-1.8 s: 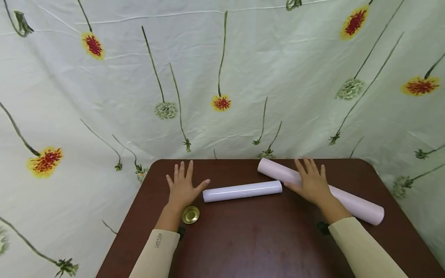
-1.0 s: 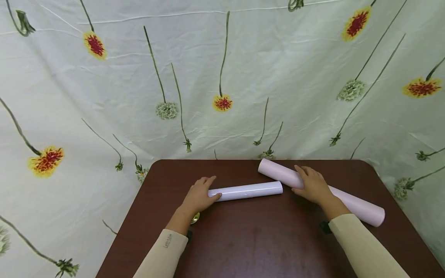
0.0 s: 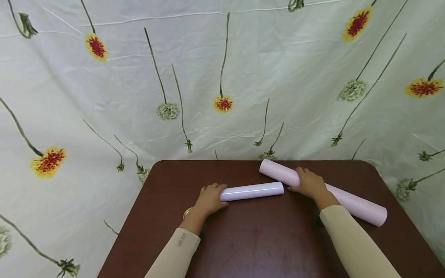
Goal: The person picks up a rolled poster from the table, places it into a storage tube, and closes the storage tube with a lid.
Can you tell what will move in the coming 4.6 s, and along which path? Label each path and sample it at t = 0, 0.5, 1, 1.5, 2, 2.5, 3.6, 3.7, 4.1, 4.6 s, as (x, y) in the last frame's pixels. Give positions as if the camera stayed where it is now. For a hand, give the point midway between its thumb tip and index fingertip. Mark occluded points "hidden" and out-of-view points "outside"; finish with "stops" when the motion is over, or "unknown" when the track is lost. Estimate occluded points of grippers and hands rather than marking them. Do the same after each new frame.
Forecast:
white rolled poster: (245, 192) (244, 191) (238, 188) (234, 180) (232, 170) (230, 163) stops
pink storage tube: (323, 192) (323, 192) (323, 191) (324, 190) (324, 186) (323, 183) (319, 176) stops
left hand: (219, 194) (218, 193) (211, 192) (205, 186) (204, 178) (201, 173) (199, 173) stops
right hand: (283, 179) (284, 178) (283, 178) (284, 177) (286, 174) (287, 171) stops

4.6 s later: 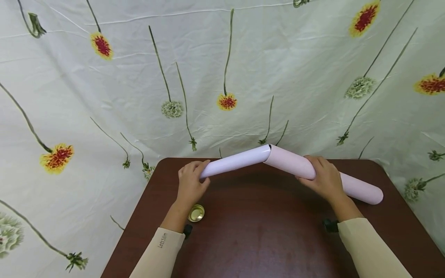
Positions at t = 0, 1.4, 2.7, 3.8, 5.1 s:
left hand: (200, 169) (195, 166) (192, 160) (194, 157) (196, 159)
right hand: (292, 168) (289, 171) (288, 173) (285, 176) unknown

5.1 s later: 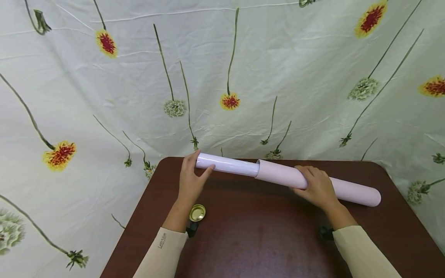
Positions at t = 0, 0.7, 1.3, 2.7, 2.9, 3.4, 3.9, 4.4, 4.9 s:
left hand: (199, 158) (201, 159) (203, 160) (209, 163) (209, 163) (212, 164) (213, 165) (216, 167) (218, 169)

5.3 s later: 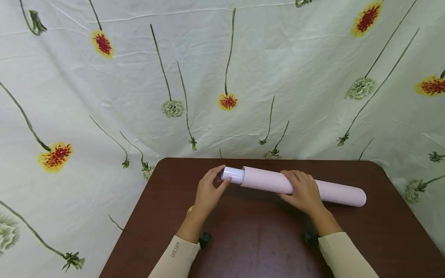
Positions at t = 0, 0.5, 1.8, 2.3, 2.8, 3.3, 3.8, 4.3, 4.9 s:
left hand: (219, 172) (222, 174) (228, 180) (228, 180) (228, 181) (217, 178) (204, 189) (198, 203) (194, 211)

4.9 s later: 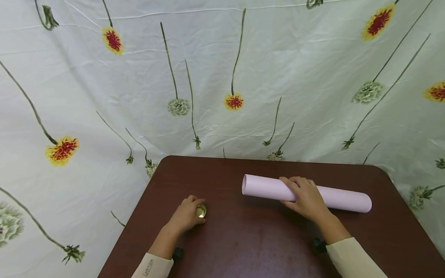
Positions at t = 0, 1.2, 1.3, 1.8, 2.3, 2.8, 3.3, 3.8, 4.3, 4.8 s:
pink storage tube: (307, 194) (306, 195) (305, 195) (303, 196) (301, 196) (299, 197) (298, 198) (297, 198) stops
round gold lid: (200, 211) (208, 200) (209, 199) (214, 194) (220, 190) (225, 188) (228, 188) stops
left hand: (197, 210) (205, 197) (206, 196) (210, 191) (214, 186) (217, 185) (220, 183) (222, 183) (223, 184) (228, 184)

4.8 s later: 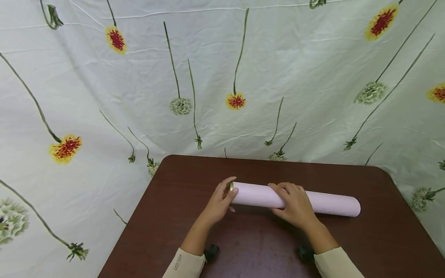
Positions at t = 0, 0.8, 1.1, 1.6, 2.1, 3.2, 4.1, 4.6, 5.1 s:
pink storage tube: (296, 199) (291, 201) (291, 201) (290, 201) (286, 201) (272, 199) (269, 198) (267, 196) (266, 195)
left hand: (229, 183) (231, 188) (230, 188) (228, 189) (223, 187) (208, 187) (204, 188) stops
right hand: (260, 196) (255, 198) (254, 198) (251, 198) (253, 196) (303, 189) (314, 197) (312, 196) (310, 195)

